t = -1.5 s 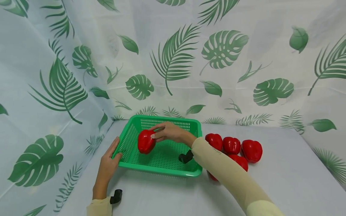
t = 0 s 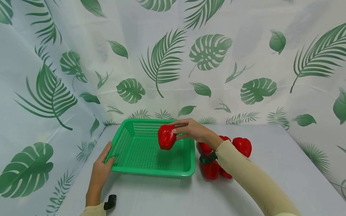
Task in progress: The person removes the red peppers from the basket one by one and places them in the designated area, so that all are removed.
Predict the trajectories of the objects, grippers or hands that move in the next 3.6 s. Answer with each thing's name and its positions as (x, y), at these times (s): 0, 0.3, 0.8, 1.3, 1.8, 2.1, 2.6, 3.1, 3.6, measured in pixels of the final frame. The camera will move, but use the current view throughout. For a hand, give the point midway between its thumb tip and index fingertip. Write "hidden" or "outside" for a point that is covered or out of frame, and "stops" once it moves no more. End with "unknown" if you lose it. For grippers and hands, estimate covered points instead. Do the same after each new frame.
red bell pepper: (167, 137) (175, 136) (190, 137) (203, 140) (216, 142) (225, 145) (241, 150) (252, 164) (250, 173)
right hand: (177, 128) (186, 127) (201, 129) (214, 132) (227, 135) (237, 138) (252, 142) (264, 156) (261, 166)

